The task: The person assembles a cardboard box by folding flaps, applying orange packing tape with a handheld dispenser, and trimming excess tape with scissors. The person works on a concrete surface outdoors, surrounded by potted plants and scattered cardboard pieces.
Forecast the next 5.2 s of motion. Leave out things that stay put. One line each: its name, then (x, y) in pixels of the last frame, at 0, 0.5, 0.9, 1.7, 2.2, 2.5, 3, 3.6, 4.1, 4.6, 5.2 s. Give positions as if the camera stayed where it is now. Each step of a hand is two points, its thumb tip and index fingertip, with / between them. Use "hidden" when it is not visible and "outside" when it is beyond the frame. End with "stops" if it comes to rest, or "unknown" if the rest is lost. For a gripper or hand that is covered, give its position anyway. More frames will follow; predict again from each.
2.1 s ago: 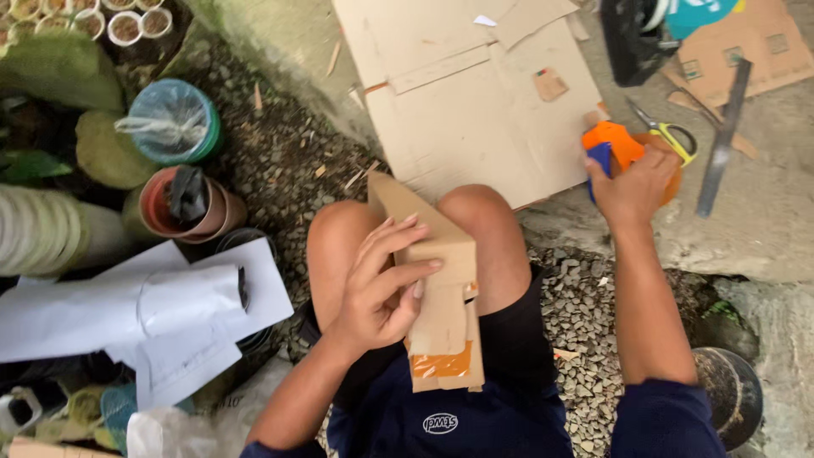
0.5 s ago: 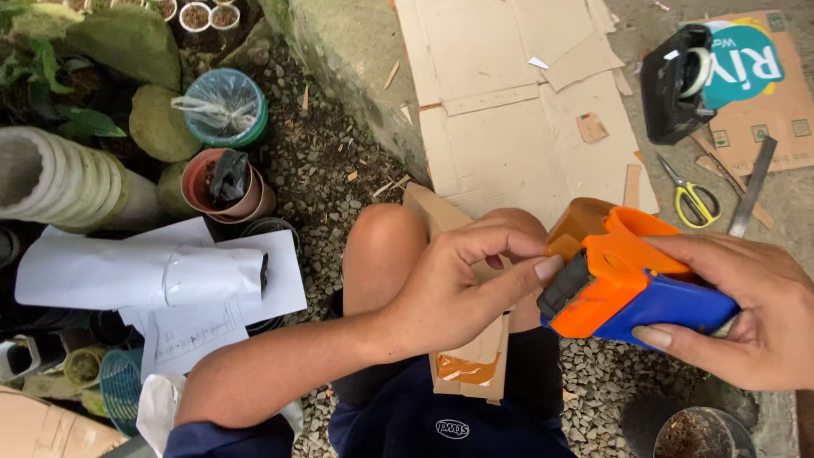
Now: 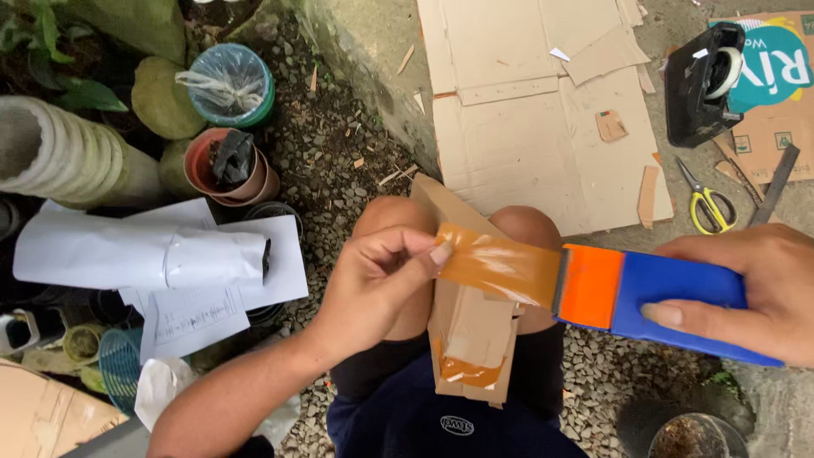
long brown cardboard box: (473, 312) (473, 312) (474, 291) (518, 293) (519, 279) (521, 282) (512, 279) (500, 279) (459, 292) (453, 304) (445, 293)
orange and blue packing tape dispenser: (642, 293) (592, 303) (588, 303) (581, 313) (614, 306) (622, 295) (609, 281) (642, 302) (606, 299) (578, 282) (611, 290)
left hand: (441, 251)/(450, 257) (419, 270)/(428, 277) (457, 268)/(449, 264) (454, 343)/(555, 262) (460, 349)/(545, 270) (454, 350)/(538, 291) (435, 302)/(522, 286) (439, 312)/(525, 297) (423, 309)/(485, 303) (423, 313)/(476, 300) (420, 320)/(482, 304)
right hand: (654, 313)/(642, 273) (588, 322)/(605, 300) (590, 327)/(603, 287) (585, 341)/(582, 283) (612, 350)/(626, 290) (619, 340)/(641, 292) (591, 326)/(634, 300) (596, 358)/(595, 288) (568, 359)/(570, 283) (530, 306)/(564, 278) (574, 344)/(606, 289)

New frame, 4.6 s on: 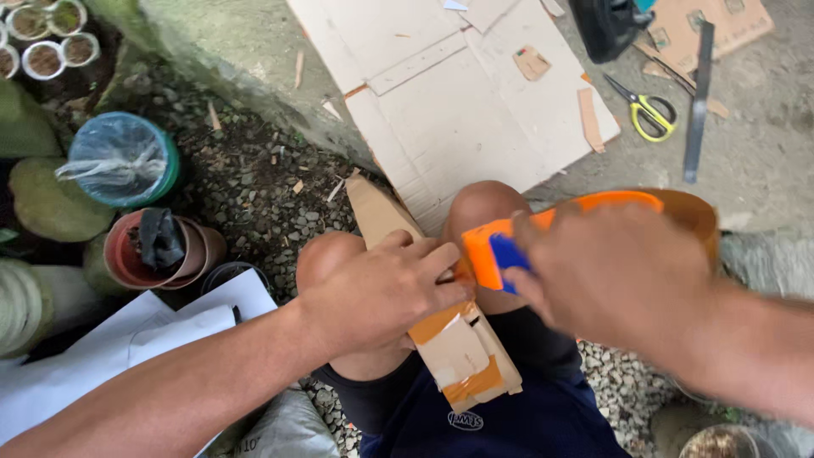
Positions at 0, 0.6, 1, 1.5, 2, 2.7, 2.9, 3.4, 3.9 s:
long brown cardboard box: (443, 328) (441, 316) (422, 323) (419, 297) (422, 293) (431, 310) (422, 290) (424, 199) (438, 150)
orange and blue packing tape dispenser: (560, 242) (597, 236) (612, 163) (597, 138) (567, 133) stops
left hand: (418, 325)/(465, 293) (418, 332)/(473, 294) (431, 315)/(461, 301) (436, 313)/(438, 302) (440, 302)/(439, 285) (367, 287)/(373, 255) (348, 287)/(379, 224) (324, 262)/(286, 150) (370, 212)/(339, 65)
right hand: (520, 281)/(544, 237) (576, 302)/(587, 232) (606, 172)/(653, 168) (587, 149)/(624, 136) (525, 143)/(559, 110) (460, 407)/(505, 268) (448, 381)/(482, 247) (425, 274)/(440, 184) (476, 206)/(544, 80)

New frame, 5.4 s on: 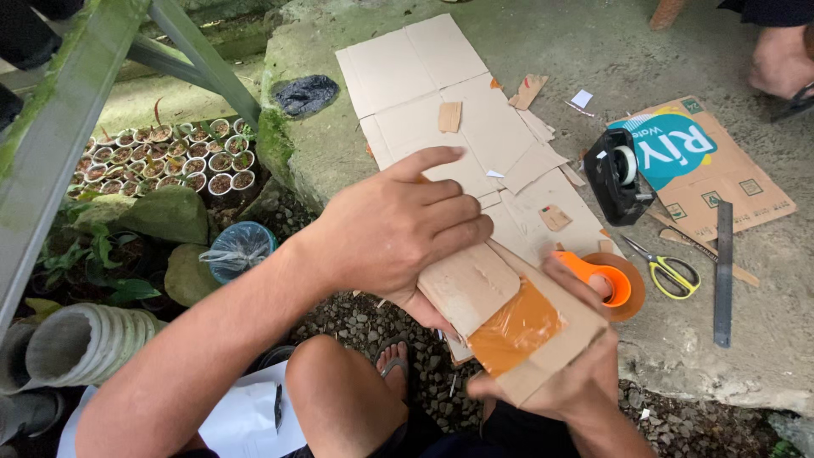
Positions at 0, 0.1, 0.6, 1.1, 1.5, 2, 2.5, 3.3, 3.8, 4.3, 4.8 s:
long brown cardboard box: (502, 305) (506, 309) (512, 228) (505, 221) (473, 253) (466, 268) (486, 309) (420, 441) (458, 441) (455, 446) (458, 422)
left hand: (457, 343)/(484, 222) (451, 335)/(490, 220) (493, 380)/(441, 220) (523, 348)/(446, 208) (483, 379)/(414, 240) (485, 386)/(441, 261) (497, 426)/(447, 293) outside/(388, 423) outside/(419, 430) outside/(412, 439) outside/(414, 449)
right hand: (465, 369)/(530, 276) (487, 398)/(587, 310) (492, 341)/(578, 281) (502, 330)/(565, 281) (496, 386)/(527, 318) (467, 391)/(531, 269) (477, 414)/(512, 318) outside/(442, 417) outside/(502, 434) (574, 379)/(579, 367) (568, 285)/(609, 279)

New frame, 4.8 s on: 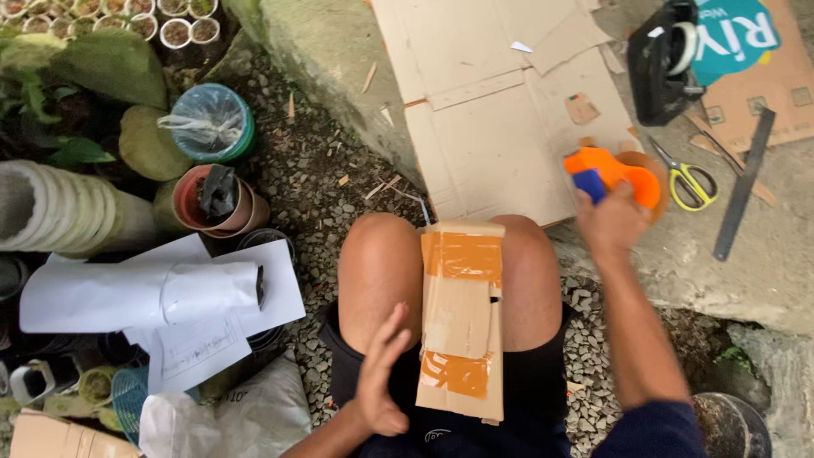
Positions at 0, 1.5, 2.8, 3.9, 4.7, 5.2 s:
long brown cardboard box: (462, 318) (462, 318) (460, 336) (424, 341) (424, 318) (448, 348)
orange and blue packing tape dispenser: (614, 181) (597, 343) (585, 377) (585, 381) (633, 348) (684, 397)
left hand: (403, 417)/(402, 329) (429, 302)/(432, 310) (460, 323)/(486, 315) (425, 391)/(462, 390) (449, 353)/(499, 345) (494, 383)/(480, 329)
right hand: (577, 186)/(622, 182) (587, 361)/(629, 332) (601, 434)/(616, 358) (539, 425)/(576, 399) (564, 404)/(590, 333) (607, 441)/(654, 374)

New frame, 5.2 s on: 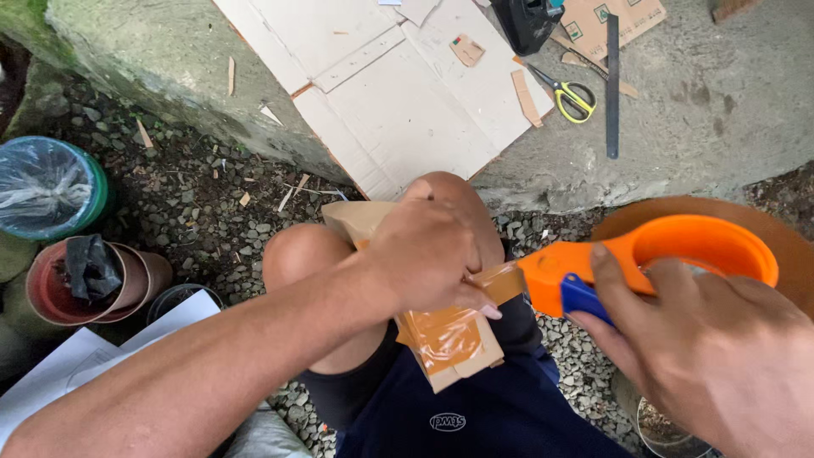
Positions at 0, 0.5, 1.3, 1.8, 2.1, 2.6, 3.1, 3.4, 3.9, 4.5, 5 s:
long brown cardboard box: (432, 312) (438, 314) (438, 301) (435, 290) (428, 301) (433, 306) (403, 301) (425, 281) (426, 266) (432, 268) (430, 233)
orange and blue packing tape dispenser: (636, 265) (617, 262) (566, 112) (521, 104) stops
left hand: (483, 324)/(451, 282) (483, 283)/(464, 279) (455, 266)/(446, 259) (458, 264)/(449, 274) (462, 274)/(450, 282) (484, 270)/(480, 250) (403, 283)/(383, 211) (386, 321)/(332, 267) (398, 304)/(356, 238) (487, 364)/(410, 322) (459, 346)/(390, 270)
right hand: (591, 328)/(608, 257) (561, 304)/(587, 252) (531, 115)/(566, 81) (497, 130)/(516, 100) (465, 310)/(470, 284) (457, 287)/(456, 287) (438, 289)/(439, 274) (508, 269)/(496, 212) (432, 298)/(443, 202) (485, 341)/(475, 229) (498, 354)/(496, 205)

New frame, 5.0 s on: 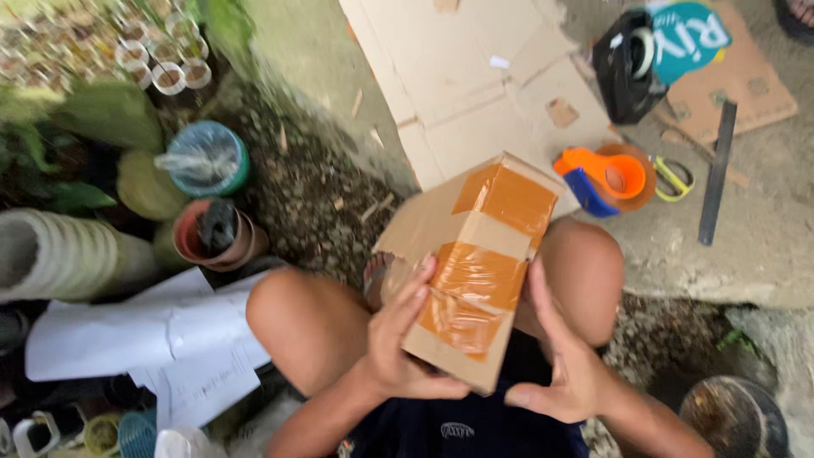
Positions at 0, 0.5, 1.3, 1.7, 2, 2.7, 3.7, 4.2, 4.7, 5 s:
long brown cardboard box: (471, 267) (485, 221) (425, 153) (455, 83) (433, 81) (526, 62) (468, 97) (478, 185) (510, 237) (516, 225)
left hand: (472, 378)/(425, 285) (459, 297)/(455, 167) (494, 222)/(510, 124) (457, 138)/(366, 63) (422, 159)/(431, 145) (453, 179)/(428, 120) (427, 171)/(415, 126) (432, 210)/(429, 192) (434, 221)/(428, 181) (417, 221)/(413, 179)
right hand: (503, 394)/(537, 258) (503, 273)/(524, 149) (499, 250)/(559, 156) (526, 203)/(574, 170) (561, 207)/(558, 174) (537, 229)/(542, 197) (525, 186)/(548, 138) (532, 187)/(529, 171) (579, 205)/(550, 183) (610, 200)/(596, 163)

